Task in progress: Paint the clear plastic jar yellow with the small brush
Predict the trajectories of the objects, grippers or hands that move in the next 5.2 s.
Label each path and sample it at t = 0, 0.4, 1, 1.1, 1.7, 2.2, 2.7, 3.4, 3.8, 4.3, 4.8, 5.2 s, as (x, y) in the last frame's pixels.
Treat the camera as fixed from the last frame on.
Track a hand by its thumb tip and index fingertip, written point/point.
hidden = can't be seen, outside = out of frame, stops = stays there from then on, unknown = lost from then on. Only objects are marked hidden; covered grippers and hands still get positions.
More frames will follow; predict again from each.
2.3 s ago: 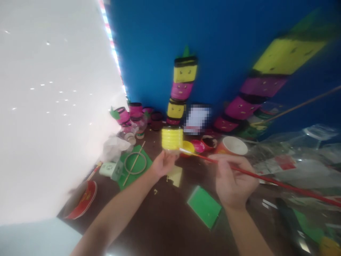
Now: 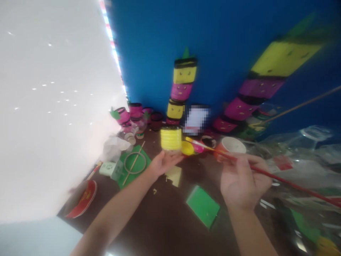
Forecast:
yellow-painted plastic jar with black rim: (171, 139) (175, 129) (190, 124) (194, 124) (198, 127) (195, 125) (189, 121) (197, 126) (194, 123) (184, 117) (167, 109) (124, 128)
red-handled paintbrush: (250, 167) (288, 171) (257, 197) (256, 199) (246, 195) (246, 195) (248, 197) (243, 197) (242, 197) (251, 198) (284, 187) (300, 186)
left hand: (165, 148)/(173, 149) (179, 146)/(167, 134) (183, 142)/(172, 121) (186, 143)/(176, 121) (190, 146)/(182, 122) (188, 145)/(176, 121) (185, 142)/(170, 119) (190, 146)/(178, 123) (189, 144)/(175, 120) (183, 139)/(165, 115) (148, 118)/(173, 124) (141, 132)/(156, 133)
right hand: (240, 157)/(239, 157) (297, 167)/(293, 170) (242, 182)/(243, 190) (241, 184)/(235, 191) (228, 177)/(230, 185) (227, 176)/(227, 184) (230, 180)/(234, 190) (225, 180)/(229, 189) (225, 180)/(229, 191) (240, 186)/(238, 197) (279, 181)/(293, 198) (299, 180)/(306, 195)

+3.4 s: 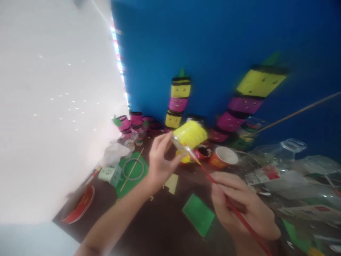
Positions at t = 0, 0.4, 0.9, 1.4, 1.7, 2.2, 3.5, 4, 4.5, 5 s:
yellow-painted plastic jar with black rim: (190, 135) (187, 133) (178, 127) (165, 120) (125, 134) (155, 130) (164, 149) stops
red-handled paintbrush: (226, 198) (226, 198) (233, 198) (258, 189) (268, 187) (295, 197) (298, 205) (293, 201) (316, 195) (335, 201)
left hand: (184, 153)/(174, 132) (183, 151)/(171, 130) (178, 146)/(163, 125) (148, 127)/(170, 132) (141, 139)/(154, 140) (153, 143)/(154, 139) (163, 161)/(155, 152) (160, 162)/(150, 149) (170, 177)/(169, 184) (169, 181)/(159, 189)
right hand: (213, 184)/(215, 190) (213, 184)/(215, 192) (224, 188)/(222, 197) (254, 184)/(265, 198) (267, 182)/(272, 194) (292, 192)/(293, 204) (298, 199)/(300, 213) (290, 197)/(293, 202) (316, 187)/(308, 186) (274, 163)/(279, 172)

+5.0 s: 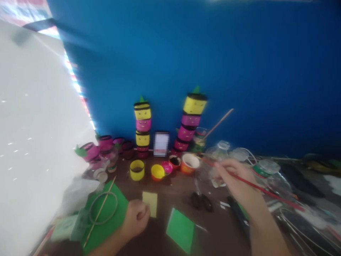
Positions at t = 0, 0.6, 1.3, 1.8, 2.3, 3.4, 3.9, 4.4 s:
red-handled paintbrush: (245, 181) (212, 154) (211, 155) stops
right hand: (214, 163)/(218, 168) (206, 153)/(204, 158) (205, 154)/(202, 159) (204, 154)/(202, 161) (204, 153)/(203, 162) (204, 153)/(202, 162) (204, 153)/(202, 161) (205, 154)/(204, 164)

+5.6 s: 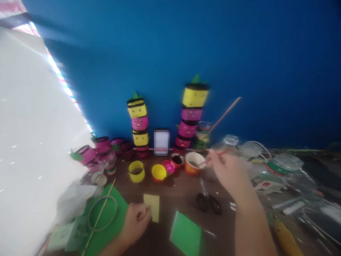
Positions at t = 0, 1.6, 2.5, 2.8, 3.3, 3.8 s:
red-handled paintbrush: (215, 156) (217, 156) (220, 158) (224, 157) stops
right hand: (209, 151)/(210, 164) (213, 154)/(212, 160) (215, 153)/(213, 161) (225, 155)/(221, 158) (228, 162)/(222, 162) (230, 159)/(227, 161)

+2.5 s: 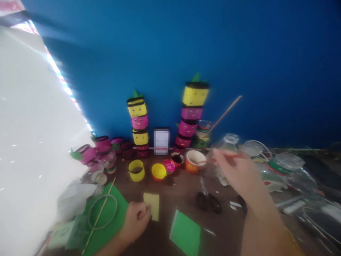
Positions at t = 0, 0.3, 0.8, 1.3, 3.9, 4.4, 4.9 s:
red-handled paintbrush: (220, 157) (224, 156) (223, 159) (224, 157) hidden hidden (228, 175)
large white tissue: (76, 198) (76, 198) (76, 198) (76, 198) (52, 211) (62, 204) outside
left hand: (148, 206)/(137, 218) (148, 206)/(137, 218) (148, 206)/(137, 218) (147, 206)/(137, 218) (44, 190)/(38, 203) (21, 187)/(28, 201) (72, 230)/(85, 202)
right hand: (215, 152)/(213, 160) (225, 154)/(221, 157) (228, 161)/(222, 161) (229, 158)/(226, 160) unknown

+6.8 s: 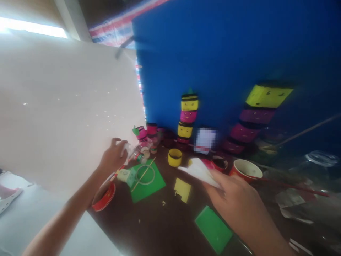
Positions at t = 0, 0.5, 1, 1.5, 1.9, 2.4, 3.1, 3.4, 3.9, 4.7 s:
red-handled paintbrush: (293, 186) (293, 186) (293, 186) (289, 178) (288, 174) (299, 180) (271, 187) (265, 182) (264, 191) (259, 188)
large white tissue: (126, 154) (131, 160) stops
small folded white tissue: (200, 172) (197, 172) (211, 189) (207, 185) (198, 184) (197, 188) (196, 182) (195, 182) (195, 195) (194, 192)
left hand: (123, 152)/(126, 144) (204, 193)/(205, 175) (198, 176)/(198, 174) (195, 183)/(197, 180) (196, 188)/(198, 183) (195, 191)/(196, 181) (193, 182)/(192, 168) (192, 183)/(192, 172) (191, 183)/(192, 180) (189, 179)/(190, 182)
right hand: (210, 180)/(205, 175) (198, 177)/(195, 163) (224, 175)/(221, 173) (278, 168)/(279, 174) (288, 168)/(280, 178) (308, 183)/(297, 182) (285, 183)/(277, 189) (280, 180)/(273, 183) (274, 191)/(268, 192) (269, 186)/(262, 188)

